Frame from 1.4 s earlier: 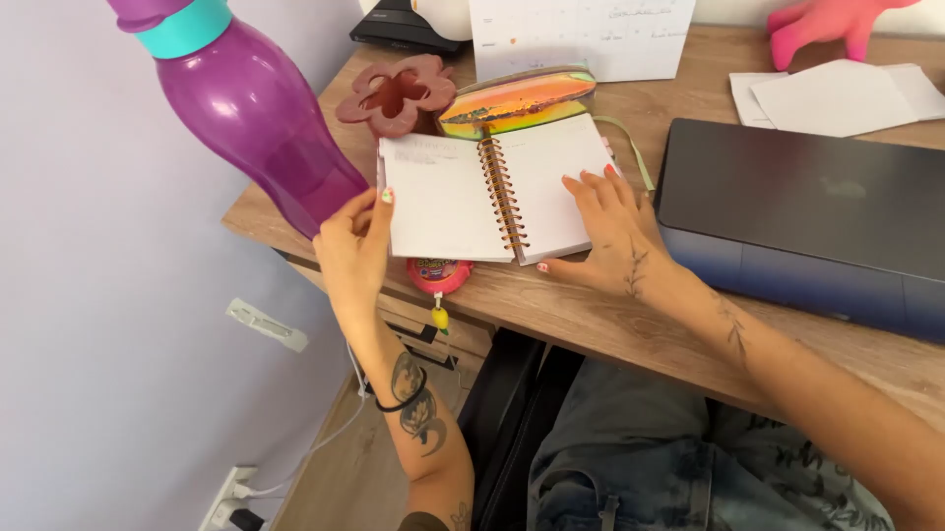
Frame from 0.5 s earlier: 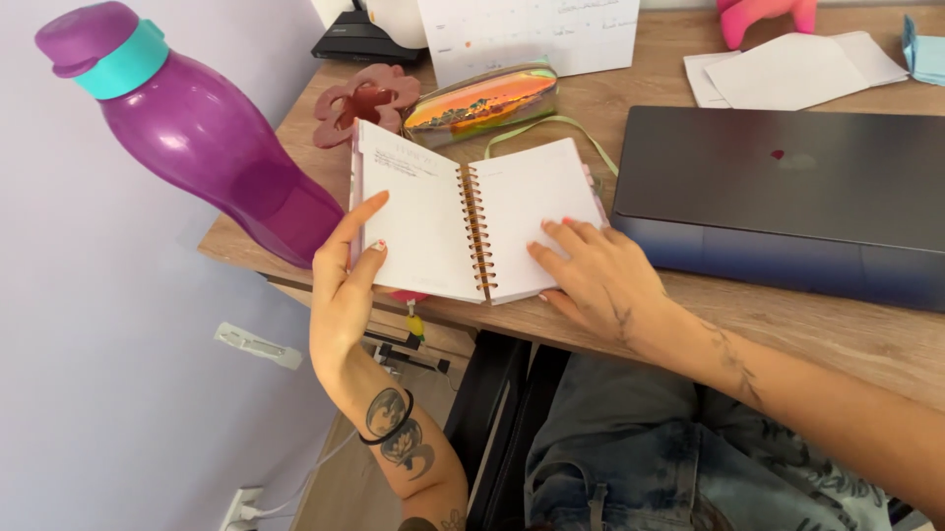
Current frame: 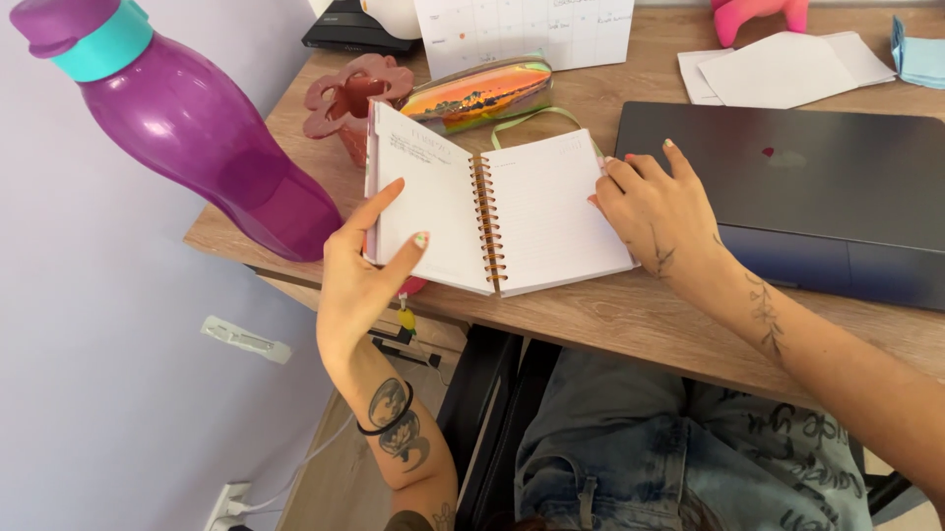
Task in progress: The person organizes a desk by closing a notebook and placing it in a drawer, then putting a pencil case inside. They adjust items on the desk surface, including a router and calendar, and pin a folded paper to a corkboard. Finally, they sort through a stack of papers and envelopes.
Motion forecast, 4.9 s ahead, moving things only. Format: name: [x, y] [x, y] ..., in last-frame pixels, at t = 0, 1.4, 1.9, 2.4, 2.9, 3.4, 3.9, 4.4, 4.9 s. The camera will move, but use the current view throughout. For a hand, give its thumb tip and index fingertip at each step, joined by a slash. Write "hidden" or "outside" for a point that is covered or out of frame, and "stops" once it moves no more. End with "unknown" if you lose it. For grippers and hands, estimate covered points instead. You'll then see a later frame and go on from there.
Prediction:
floral spiral agenda notebook: [487, 214] [540, 212] [541, 206] [536, 206] [532, 239] [538, 258] [609, 250] [611, 246] [603, 241]
left hand: [419, 241]/[403, 181] [444, 299]/[416, 254] [443, 303]/[395, 263] [435, 298]/[392, 255] [414, 303]/[385, 247] [515, 315]/[485, 263] [617, 341]/[607, 286] [550, 349]/[574, 303] [543, 335]/[552, 288]
right hand: [601, 202]/[606, 189] [635, 163]/[644, 91] [517, 86]/[548, 96] [544, 83]/[534, 118] [574, 341]/[555, 335] [553, 363]/[555, 370] [601, 400]/[583, 395] [638, 380]/[627, 382] [576, 391]/[577, 394]

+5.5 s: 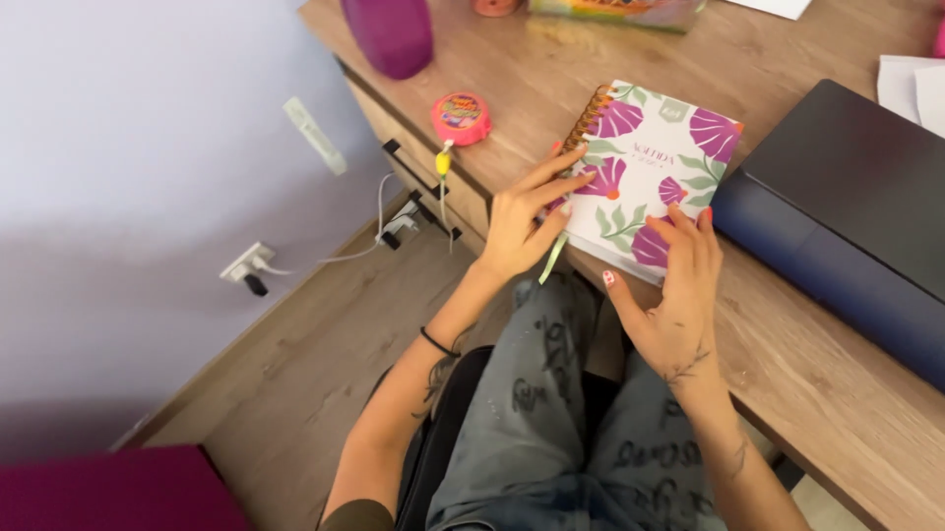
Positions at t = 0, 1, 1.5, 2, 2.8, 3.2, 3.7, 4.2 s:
floral spiral agenda notebook: [647, 177] [425, 373] [313, 372] [250, 304] [192, 308] [147, 299] [103, 292] [267, 269]
left hand: [569, 204]/[592, 175] [413, 400]/[395, 364] [280, 374]/[278, 369] [221, 330]/[213, 308] [182, 319]/[166, 312] [95, 289]/[95, 298] [57, 290]/[70, 300] [195, 253]/[231, 261]
right hand: [611, 269]/[651, 224] [442, 366]/[438, 342] [345, 291]/[341, 305] [306, 277]/[300, 295] [253, 320]/[254, 329] [241, 326]/[238, 333] [170, 321]/[181, 321] [311, 302]/[327, 280]

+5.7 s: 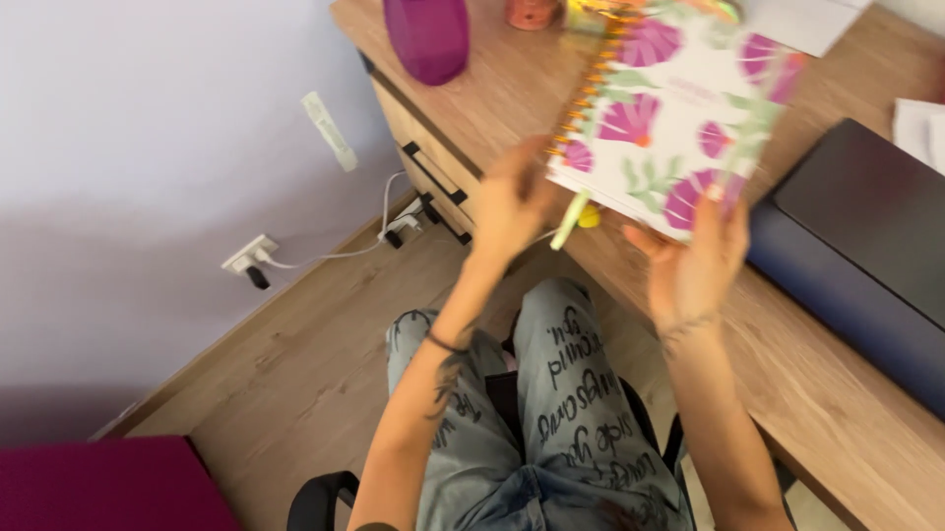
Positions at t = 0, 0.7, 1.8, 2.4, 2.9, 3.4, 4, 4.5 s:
floral spiral agenda notebook: [676, 115] [668, 105] [598, 137] [558, 145] [582, 117] [588, 98] stops
wooden drawer with black handle: [436, 165] [477, 130] [446, 168] [390, 198] stops
left hand: [552, 179]/[549, 140] [476, 185]/[485, 155] [366, 273]/[380, 238] [300, 292]/[311, 283] [520, 192]/[515, 137] [564, 161]/[546, 108] [398, 229]/[394, 204] [358, 157]/[346, 123]
right hand: [719, 181]/[713, 178] [701, 193]/[699, 159] [622, 219]/[635, 183] [575, 198]/[587, 172] [560, 191]/[628, 159] [578, 219]/[631, 158] [472, 250]/[461, 239] [435, 182]/[432, 154]

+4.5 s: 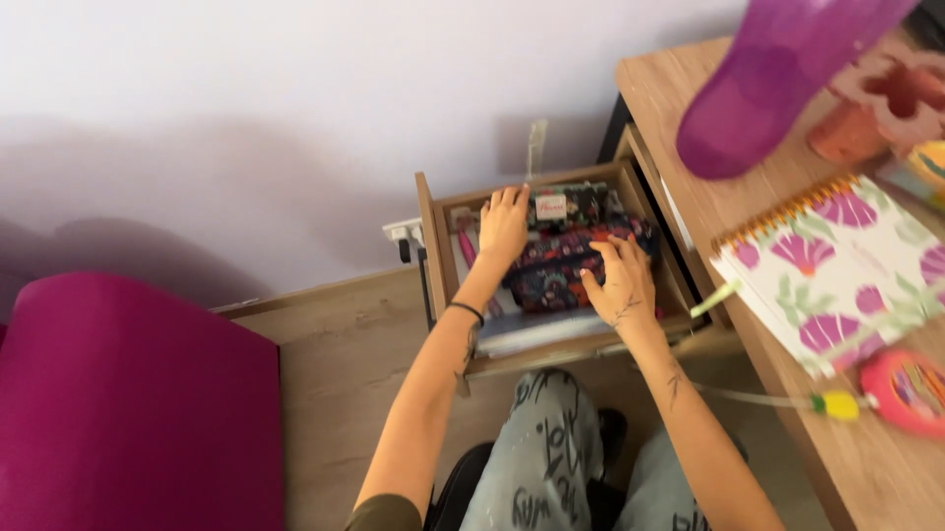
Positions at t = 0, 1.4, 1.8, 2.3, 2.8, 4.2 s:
black floral pencil case with white label: [558, 207] outside outside outside outside outside
left hand: [520, 220]/[525, 189] outside outside outside outside outside
right hand: [585, 275]/[593, 250] outside outside outside outside outside

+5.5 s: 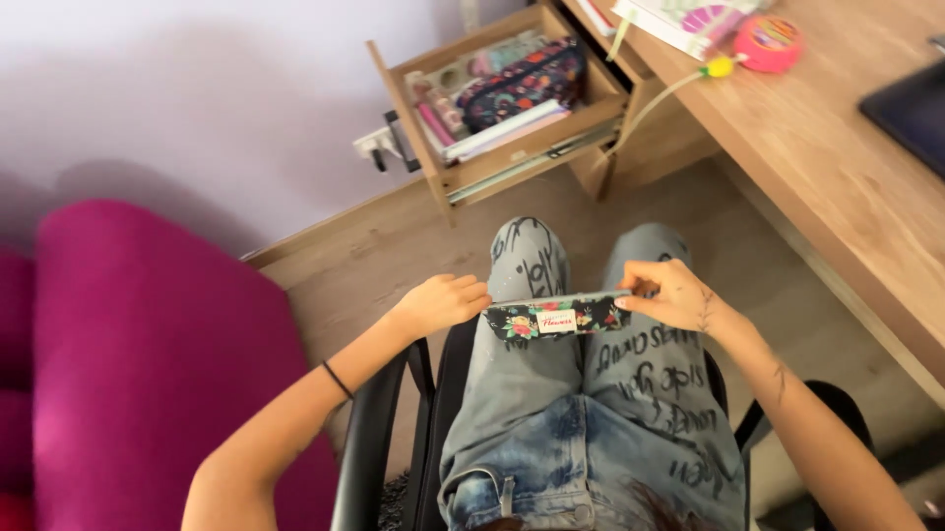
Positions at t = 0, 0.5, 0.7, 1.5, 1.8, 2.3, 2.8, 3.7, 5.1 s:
black floral pencil case with white label: [555, 317] [536, 146] [521, 82] outside [513, 12] outside outside [493, 25] [493, 7]
left hand: [482, 299]/[475, 304] [456, 164]/[463, 161] [473, 118]/[465, 94] [482, 31]/[486, 41] [489, 77]/[473, 82] [502, 86]/[520, 74] [507, 82]/[520, 68] [476, 95]/[485, 78] [484, 73]/[485, 68]
right hand: [622, 305]/[627, 294] [605, 128]/[608, 117] [589, 92]/[593, 81] [528, 84]/[525, 68] [528, 92]/[531, 87] [519, 72]/[514, 67] [503, 24]/[501, 10] [512, 77]/[507, 74] [523, 64]/[529, 59]

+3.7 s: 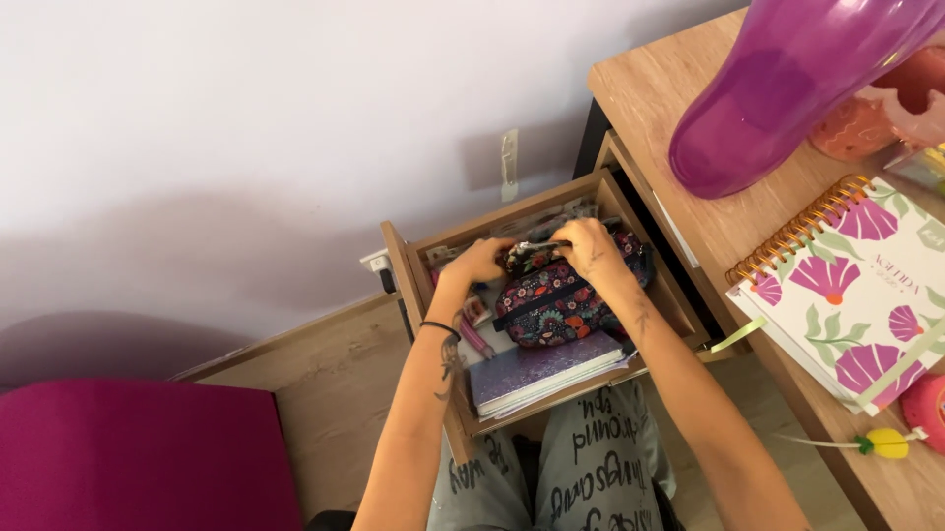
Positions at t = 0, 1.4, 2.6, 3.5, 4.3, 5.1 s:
wooden drawer with black handle: [532, 313] [532, 313] [532, 313] [532, 313] [531, 285] [563, 276]
black floral pencil case with white label: [543, 251] [549, 250] [537, 281] stops
left hand: [506, 272]/[518, 245] [519, 256]/[521, 251] [486, 316]/[493, 273] [552, 384]/[566, 351] [410, 313]/[392, 280] [475, 309]/[445, 278]
right hand: [552, 250]/[546, 243] [571, 254]/[576, 236] [580, 357]/[584, 333] [568, 370]/[577, 350] [481, 406]/[466, 385] [495, 418]/[491, 408]

